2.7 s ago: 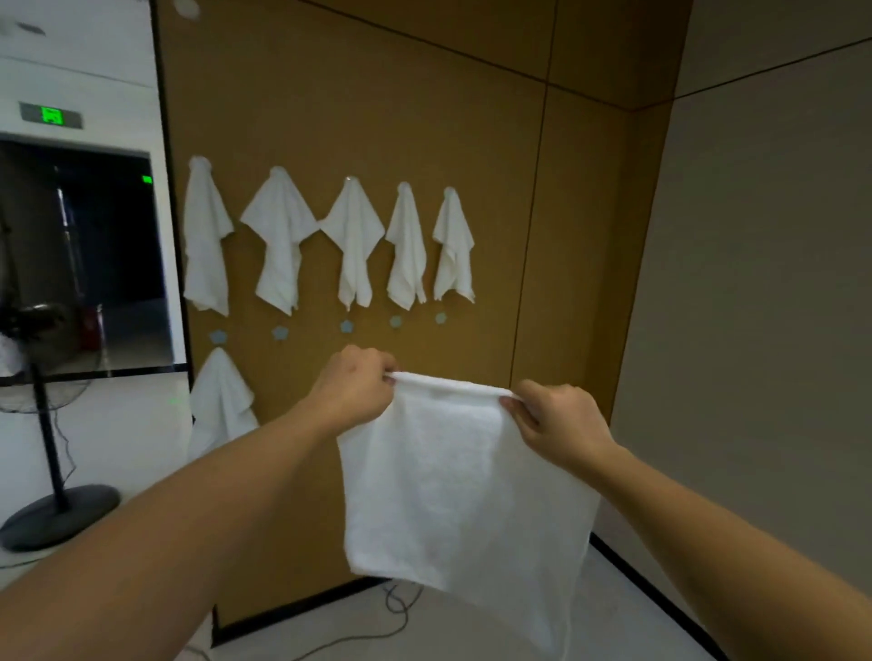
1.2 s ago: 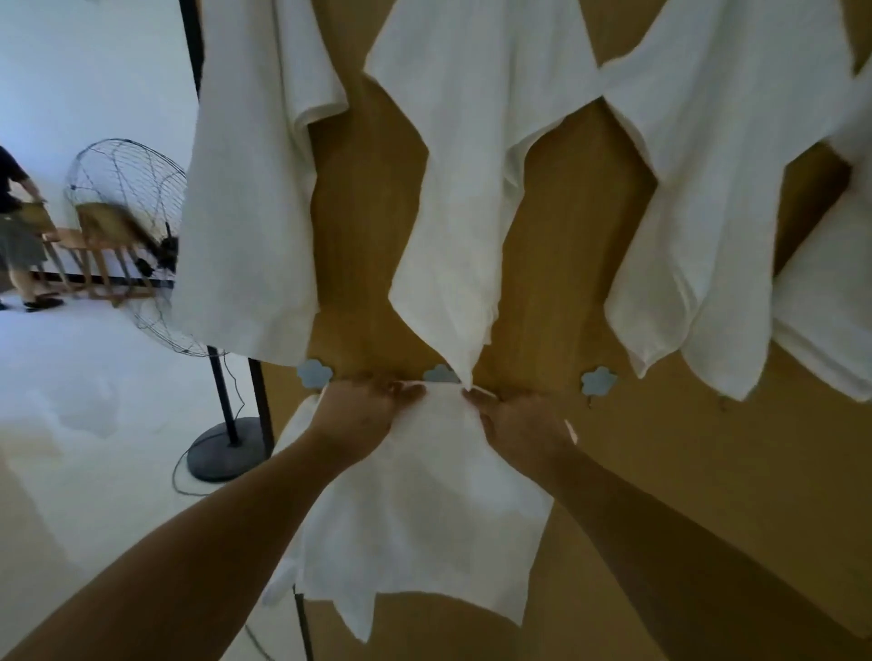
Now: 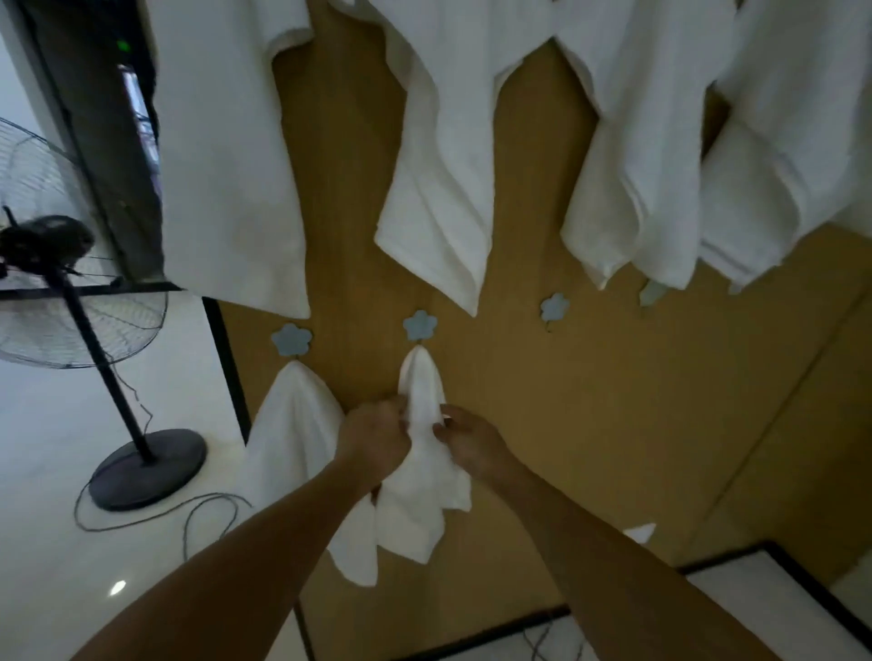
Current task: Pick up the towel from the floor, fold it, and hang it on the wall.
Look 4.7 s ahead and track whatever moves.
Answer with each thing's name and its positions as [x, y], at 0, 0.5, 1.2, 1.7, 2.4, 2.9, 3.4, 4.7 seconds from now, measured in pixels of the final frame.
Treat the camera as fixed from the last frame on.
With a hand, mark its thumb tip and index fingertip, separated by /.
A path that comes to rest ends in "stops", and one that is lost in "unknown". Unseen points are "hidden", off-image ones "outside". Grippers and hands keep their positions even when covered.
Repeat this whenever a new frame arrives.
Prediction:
left hand: [401, 417]/[403, 416] [663, 580]/[671, 563] unknown
right hand: [432, 423]/[438, 406] [705, 656]/[737, 600] unknown

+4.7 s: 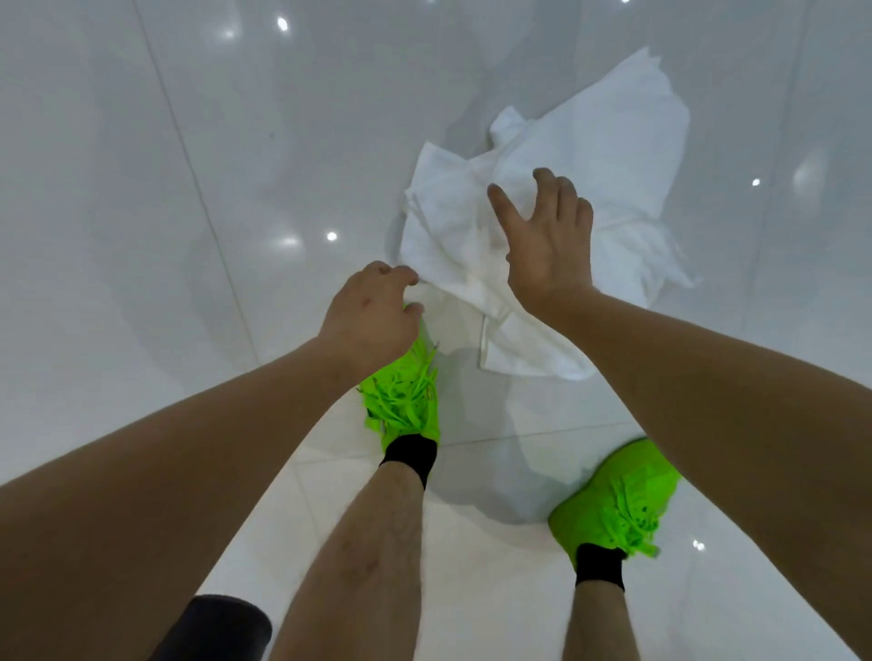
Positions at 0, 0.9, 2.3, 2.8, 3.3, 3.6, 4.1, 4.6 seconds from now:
white towel: [599, 164] [594, 173] outside hidden hidden hidden hidden hidden
left hand: [414, 299]/[410, 274] [420, 334]/[419, 310] outside unknown
right hand: [531, 251]/[505, 187] [535, 249]/[515, 223] outside unknown

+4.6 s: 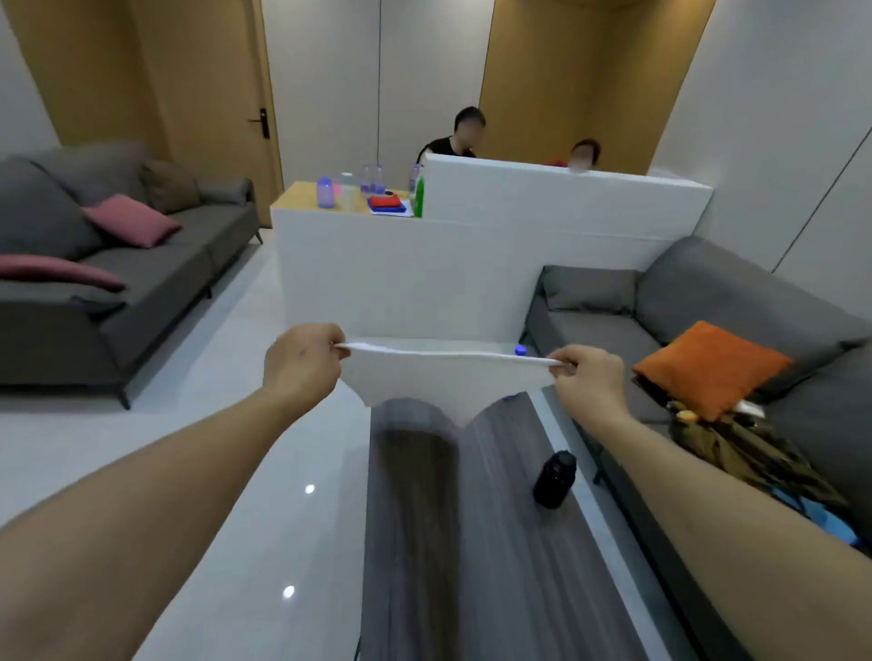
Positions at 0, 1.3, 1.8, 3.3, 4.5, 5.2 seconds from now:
white towel: [450, 379] outside outside outside hidden hidden
left hand: [338, 344]/[341, 349] outside outside outside unknown
right hand: [563, 370]/[550, 365] outside outside outside unknown

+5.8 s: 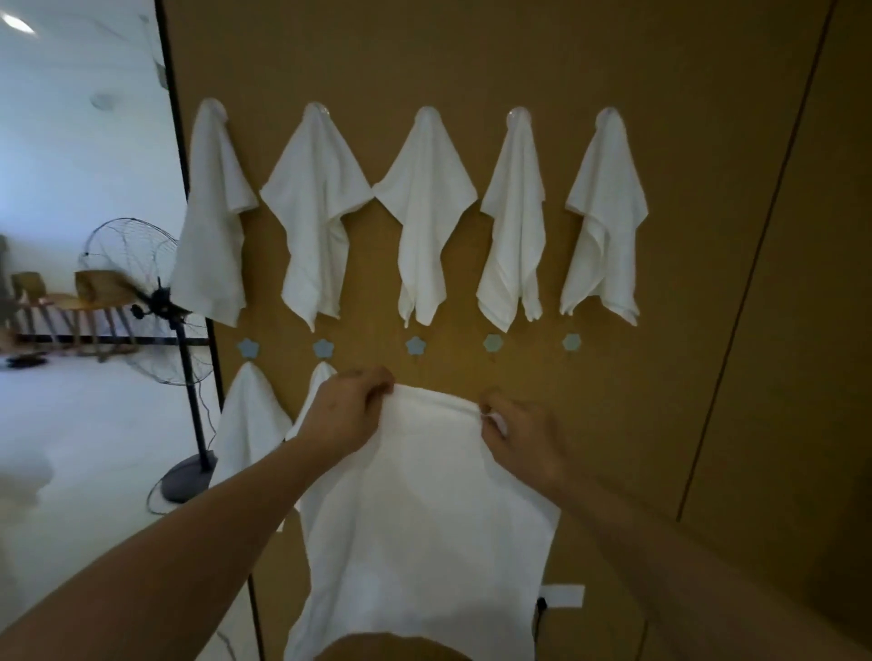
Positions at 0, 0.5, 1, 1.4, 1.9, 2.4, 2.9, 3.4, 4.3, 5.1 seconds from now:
white towel: [425, 518] [421, 436] [409, 416] [413, 423] [413, 439] [414, 437] [414, 437] hidden hidden hidden
left hand: [375, 391]/[388, 390] [387, 373]/[402, 357] [389, 384]/[395, 370] [402, 391]/[401, 379] [413, 415]/[401, 400] [399, 405]/[398, 398] [572, 571]/[585, 559] unknown
right hand: [488, 419]/[482, 412] [453, 375]/[440, 358] [426, 374]/[426, 370] [424, 392]/[421, 394] [416, 421]/[423, 405] [426, 450]/[442, 430] [593, 657]/[644, 634] unknown

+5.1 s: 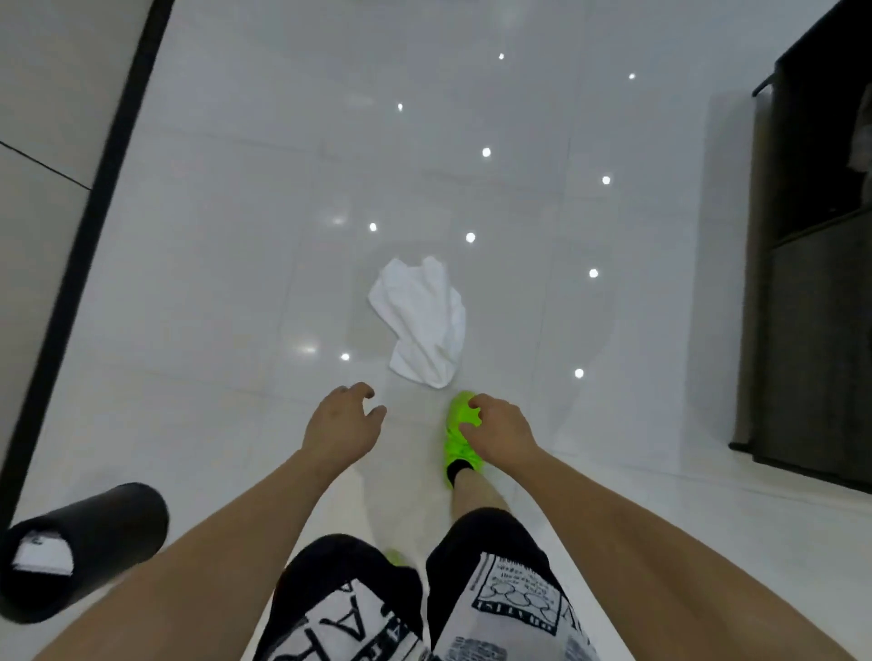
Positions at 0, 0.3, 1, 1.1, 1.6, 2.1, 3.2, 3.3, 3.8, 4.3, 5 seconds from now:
white towel: [422, 318] [422, 318] [422, 304] [422, 306] [447, 278] [738, 176] outside outside outside outside outside
left hand: [382, 403]/[369, 391] [398, 371]/[391, 366] [402, 344]/[399, 340] [402, 342]/[399, 338] [443, 274]/[447, 267] outside unknown
right hand: [462, 425]/[471, 403] [450, 367]/[456, 358] [451, 355]/[448, 349] [454, 360]/[449, 357] [471, 313]/[474, 313] outside unknown

